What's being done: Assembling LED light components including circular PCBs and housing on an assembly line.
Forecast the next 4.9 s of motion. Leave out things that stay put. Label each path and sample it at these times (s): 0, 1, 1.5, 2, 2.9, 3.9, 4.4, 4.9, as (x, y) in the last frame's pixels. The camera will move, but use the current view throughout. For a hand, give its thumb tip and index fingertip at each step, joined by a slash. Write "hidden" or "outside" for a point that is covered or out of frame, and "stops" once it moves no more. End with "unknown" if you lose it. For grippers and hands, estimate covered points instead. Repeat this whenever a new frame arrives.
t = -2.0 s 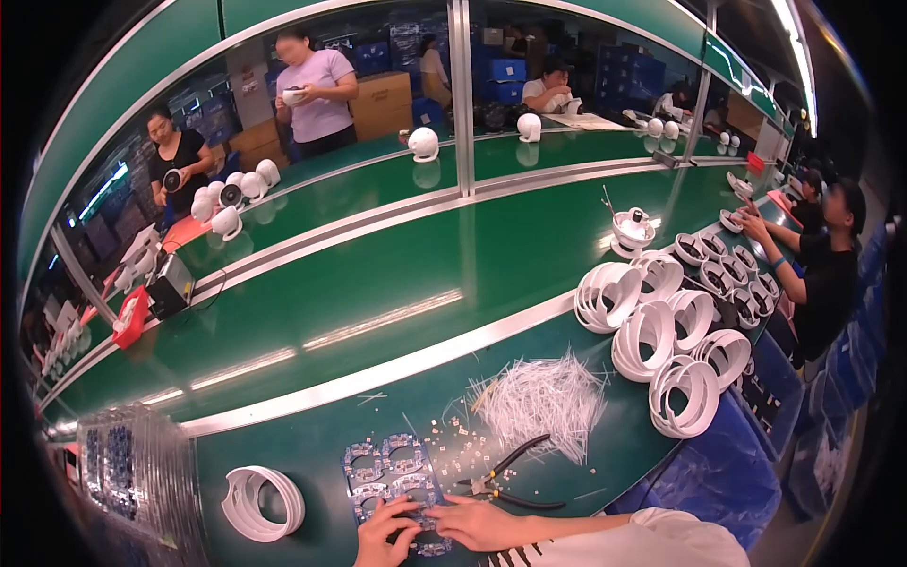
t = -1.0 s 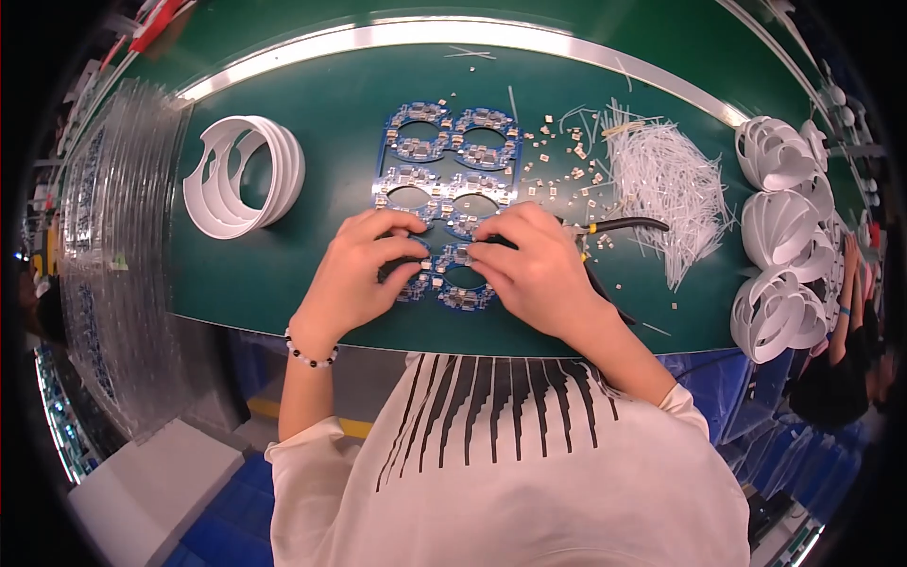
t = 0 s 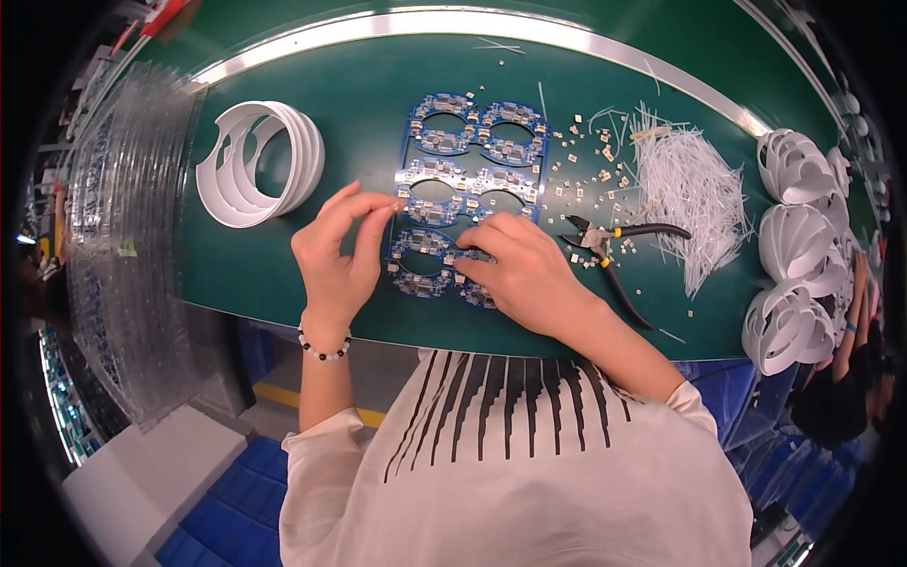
left hand: (384, 202)/(388, 201) (473, 205)/(493, 177) (396, 264)/(381, 261) (397, 254)/(384, 258) (395, 248)/(388, 247) (501, 242)/(496, 200) (443, 282)/(446, 266) (437, 276)/(437, 267)
right hand: (481, 275)/(463, 261) (624, 199)/(628, 149) (482, 278)/(465, 255) (446, 259)/(429, 253) (440, 248)/(430, 246) (638, 203)/(634, 181) (474, 285)/(469, 276) (463, 286)/(462, 279)

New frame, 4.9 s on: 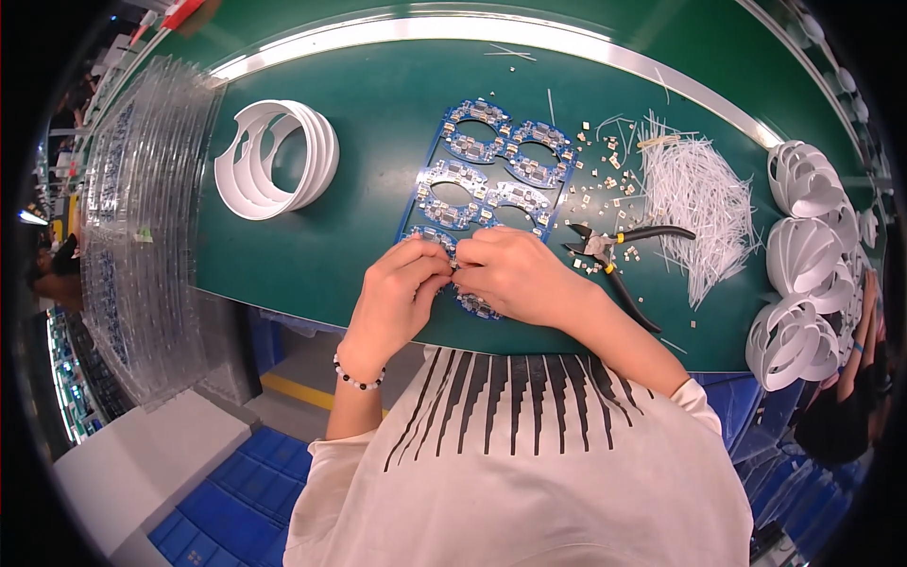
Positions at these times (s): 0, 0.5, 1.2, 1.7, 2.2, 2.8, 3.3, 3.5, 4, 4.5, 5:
left hand: (444, 275)/(443, 266) (447, 253)/(450, 247) (472, 307)/(477, 299) (474, 300)/(476, 298) (487, 301)/(488, 298) (589, 299)/(597, 289) (390, 265)/(391, 253) (393, 267)/(395, 251) (416, 261)/(408, 252) (416, 265)/(415, 255) (409, 249)/(406, 240)
right hand: (469, 287)/(468, 280) (513, 262)/(513, 249) (516, 313)/(514, 303) (517, 304)/(517, 300) (517, 301)/(517, 301) (665, 233)/(670, 215) (505, 290)/(496, 245) (505, 289)/(494, 238) (515, 283)/(510, 238) stops

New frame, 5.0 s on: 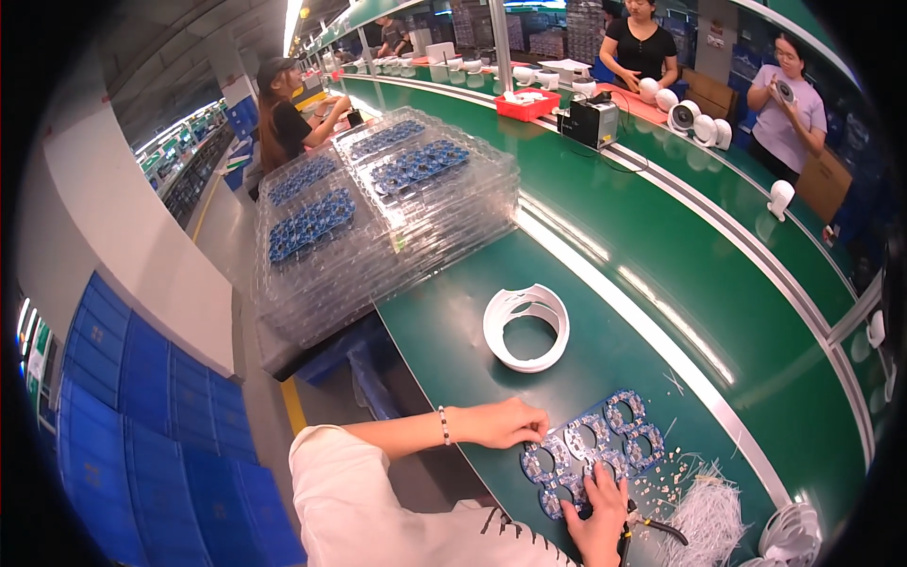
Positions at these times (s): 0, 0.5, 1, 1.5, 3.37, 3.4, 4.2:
blue six-ring PCB panel: (592, 454) (597, 452) (601, 446) (631, 415) (550, 284) (520, 240) (299, 176)
left hand: (537, 442)/(539, 436) (622, 495)/(649, 479) (575, 427)/(570, 421) (594, 414)/(593, 406) (483, 233)/(502, 254) (465, 204)/(485, 226) (309, 179)/(308, 184)
right hand: (564, 505)/(587, 481) (550, 526)/(559, 521) (571, 495)/(595, 469) (574, 504)/(600, 483) (591, 502)/(602, 485) (594, 502)/(605, 485) (552, 507)/(542, 489)

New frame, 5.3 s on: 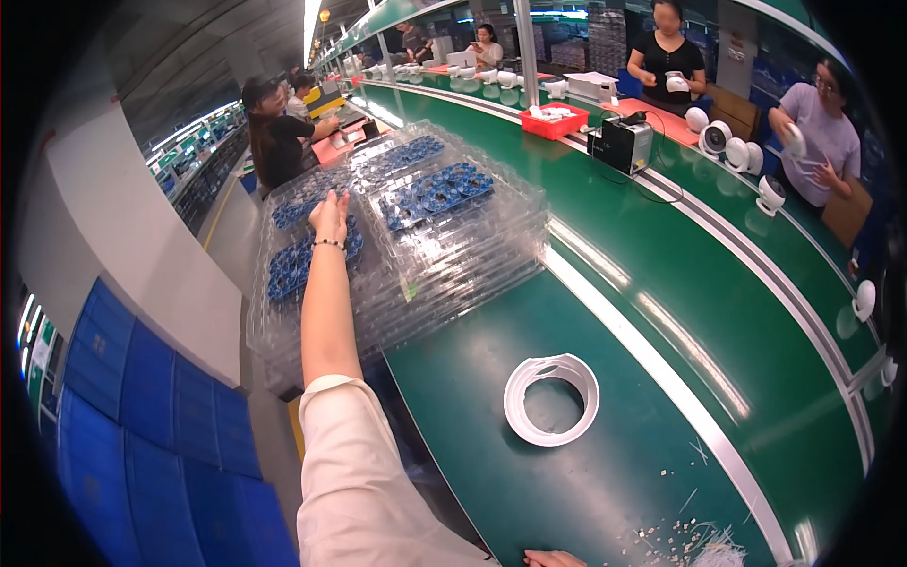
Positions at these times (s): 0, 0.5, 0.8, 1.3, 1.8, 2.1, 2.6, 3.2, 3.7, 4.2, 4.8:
blue six-ring PCB panel: (316, 189) (316, 185) (319, 182) (330, 132) hidden hidden hidden hidden hidden hidden hidden
blue six-ring PCB panel: (303, 262) (303, 262) (303, 262) (303, 262) (303, 262) (317, 253) (310, 232) (636, 480) (615, 506) (612, 527) (623, 529)
left hand: (332, 190)/(334, 195) (330, 190)/(333, 194) (323, 188)/(325, 192) (330, 182)/(333, 182) (351, 275)/(320, 243) (348, 278)/(324, 252) (291, 223)/(284, 231) (590, 404)/(594, 420) (582, 439)/(578, 456) (616, 486)/(626, 477) (633, 476)/(632, 477)
right hand: (536, 561)/(533, 552) (537, 566)/(537, 553) outside/(536, 555) (534, 564)/(532, 556) (531, 558)/(532, 545) (530, 561)/(531, 547) (529, 564)/(531, 553) (594, 548)/(642, 524) (545, 555)/(570, 532) (537, 557)/(559, 535) (537, 555)/(558, 534)

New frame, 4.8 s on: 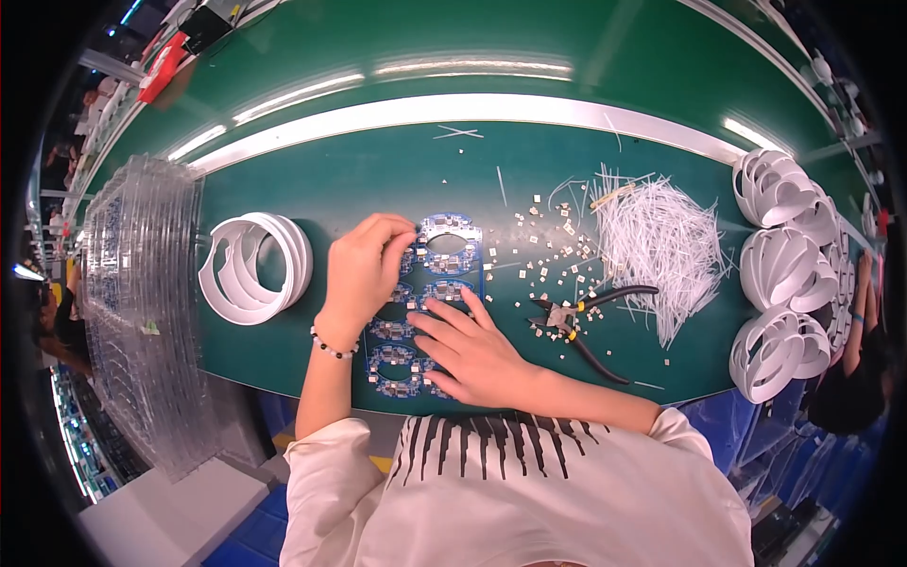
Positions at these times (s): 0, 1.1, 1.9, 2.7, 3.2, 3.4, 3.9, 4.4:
blue six-ring PCB panel: (424, 302) (420, 305) (414, 311) (407, 337) (412, 299) (413, 311) (411, 308) (416, 297)
left hand: (408, 230)/(407, 232) (422, 241)/(418, 238) (469, 247)/(467, 238) (469, 282)/(468, 265) (449, 257)/(445, 246) (459, 262)/(453, 251) (467, 260)/(482, 245) (437, 239)/(434, 231)

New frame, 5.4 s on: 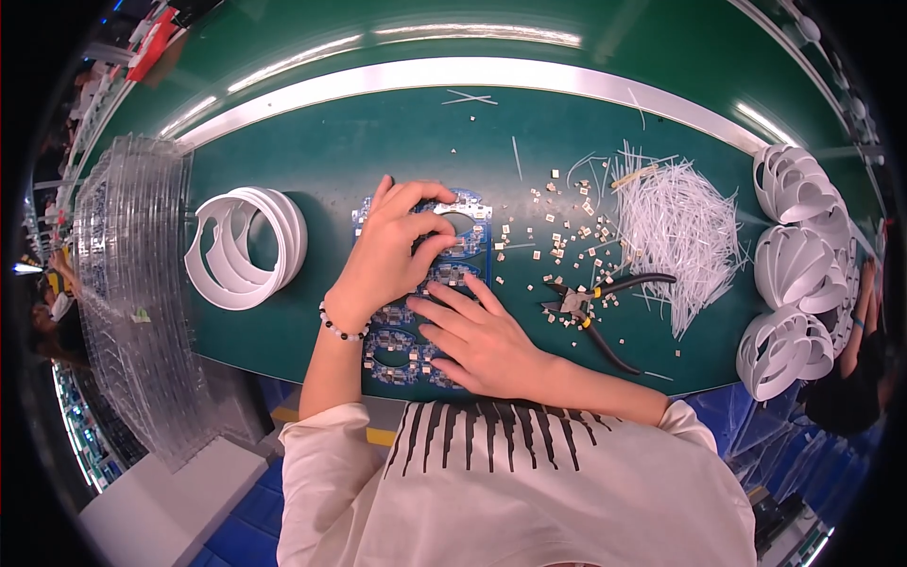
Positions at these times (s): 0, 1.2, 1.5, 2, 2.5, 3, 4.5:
left hand: (445, 241)/(443, 234) (424, 230)/(425, 219) (429, 220)/(423, 212) (404, 229)/(405, 218) (416, 223)/(415, 215) (364, 219)/(363, 202) (381, 196)/(382, 191)

